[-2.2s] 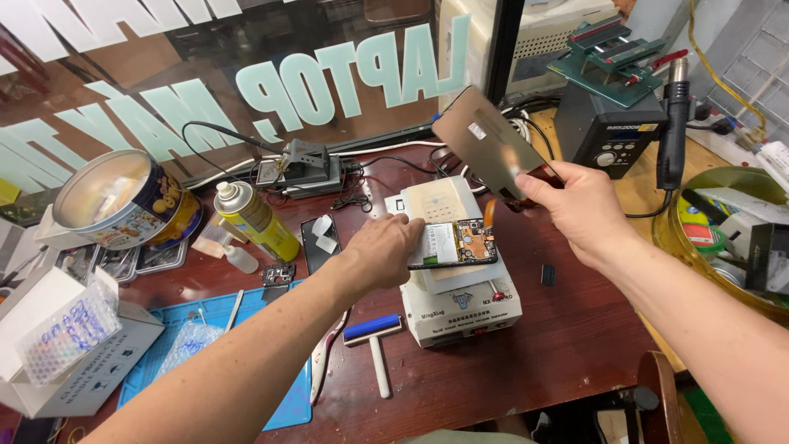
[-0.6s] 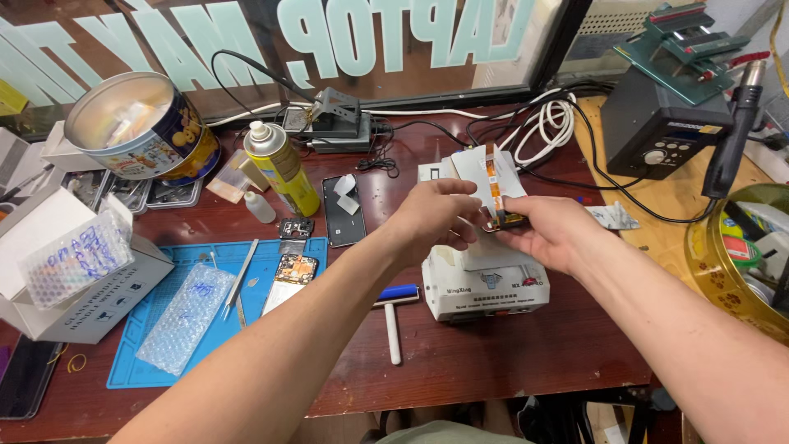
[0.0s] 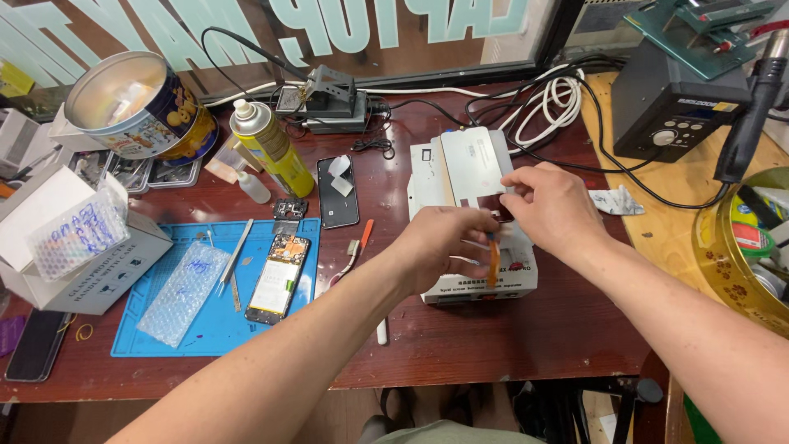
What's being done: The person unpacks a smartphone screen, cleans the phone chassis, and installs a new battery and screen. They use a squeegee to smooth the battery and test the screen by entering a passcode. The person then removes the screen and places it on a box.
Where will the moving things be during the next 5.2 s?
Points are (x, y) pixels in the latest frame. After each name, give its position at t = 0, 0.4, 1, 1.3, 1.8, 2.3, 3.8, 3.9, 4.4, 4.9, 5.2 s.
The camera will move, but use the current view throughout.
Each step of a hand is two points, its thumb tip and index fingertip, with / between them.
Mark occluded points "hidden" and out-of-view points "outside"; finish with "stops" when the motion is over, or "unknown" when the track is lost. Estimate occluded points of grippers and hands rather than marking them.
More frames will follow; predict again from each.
left hand: (486, 224)/(494, 232) (484, 253)/(453, 196) (481, 239)/(454, 188) (493, 239)/(454, 188) (487, 243)/(451, 189) (484, 242)/(450, 186) (494, 227)/(492, 193) (492, 219)/(497, 194) (492, 224)/(501, 210) stops
right hand: (504, 197)/(504, 185) (502, 199)/(505, 194) (505, 200)/(509, 189) (505, 199)/(508, 197) (501, 206)/(505, 201) (503, 186)/(504, 168) (510, 194)/(506, 169) (511, 196)/(505, 171) (512, 190)/(499, 168) (512, 192)/(495, 179) (510, 201)/(494, 179)

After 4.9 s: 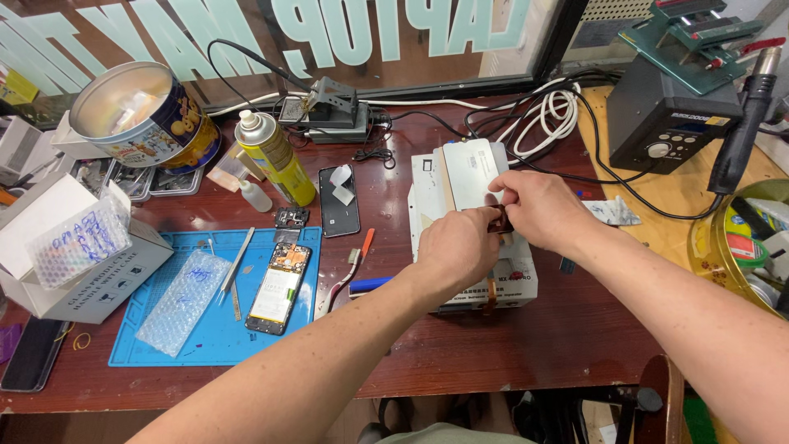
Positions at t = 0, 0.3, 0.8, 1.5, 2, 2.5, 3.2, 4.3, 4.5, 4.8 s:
red protective film: hidden hidden hidden hidden hidden hidden (490, 219) (470, 181) (508, 152) hidden
left hand: (488, 239)/(498, 224) (489, 236)/(497, 220) (487, 240)/(497, 221) (488, 242)/(497, 222) (489, 242)/(496, 217) (487, 241)/(496, 216) (484, 242)/(470, 207) (491, 244)/(443, 188) (496, 247)/(447, 193) (491, 245)/(450, 189)
right hand: (511, 203)/(494, 190) (509, 212)/(494, 190) (508, 208)/(496, 184) (511, 207)/(502, 179) (509, 209)/(501, 183) (508, 207)/(502, 180) (503, 215)/(499, 189) (484, 163)/(482, 146) (548, 146)/(548, 131) (562, 210)/(564, 210)

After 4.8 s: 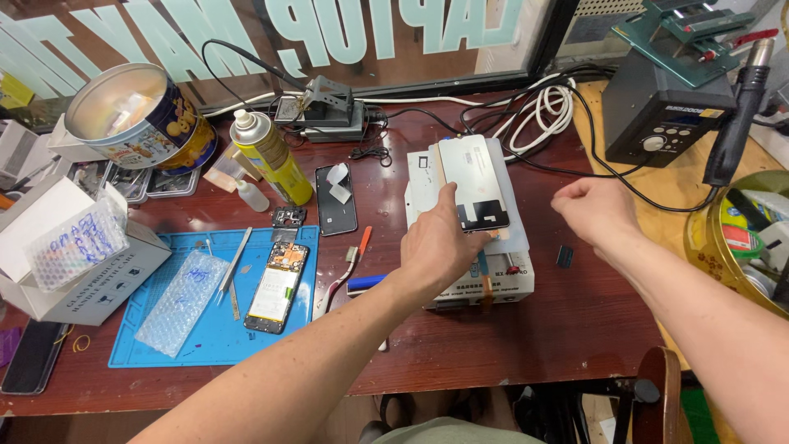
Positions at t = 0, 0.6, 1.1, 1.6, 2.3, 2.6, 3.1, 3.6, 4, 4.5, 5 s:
small blue film strip: (482, 263) (482, 263) (482, 263) (497, 247) (510, 194) (558, 225) (555, 250) hidden hidden hidden hidden
left hand: (488, 241)/(447, 185) (491, 243)/(449, 188) (500, 265)/(492, 276) (500, 271)/(502, 267) (494, 291)/(492, 280) (495, 284)/(490, 279) (493, 259)/(480, 269) (462, 244)/(470, 224) (458, 242)/(470, 222) (415, 213)/(413, 218) (223, 272)/(228, 274)
right hand: (560, 205)/(563, 205) (518, 195)/(517, 196) (552, 212)/(557, 207) (502, 261)/(493, 249) (523, 185)/(520, 186) (564, 214)/(566, 215) (560, 174)/(561, 176) (505, 214)/(497, 199) (512, 208)/(496, 202) (406, 202)/(402, 205) (200, 270)/(204, 266)

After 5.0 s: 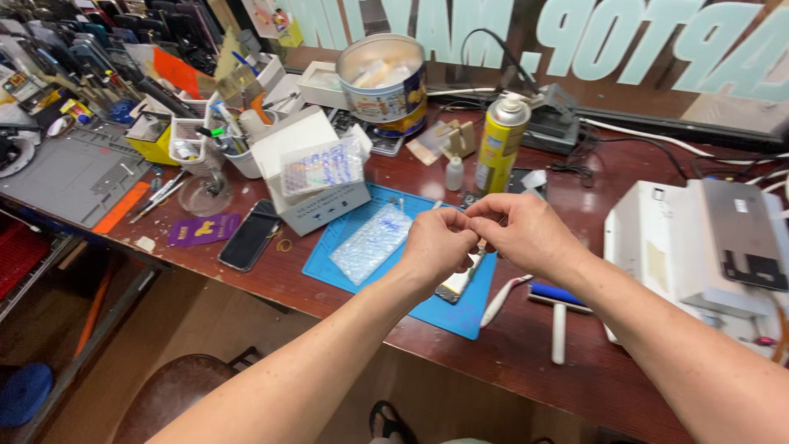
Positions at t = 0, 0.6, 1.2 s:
left hand: (476, 232)/(477, 235) (364, 207)/(365, 209) (305, 143)/(311, 143)
right hand: (472, 223)/(466, 221) (351, 197)/(354, 197) (289, 133)/(294, 136)

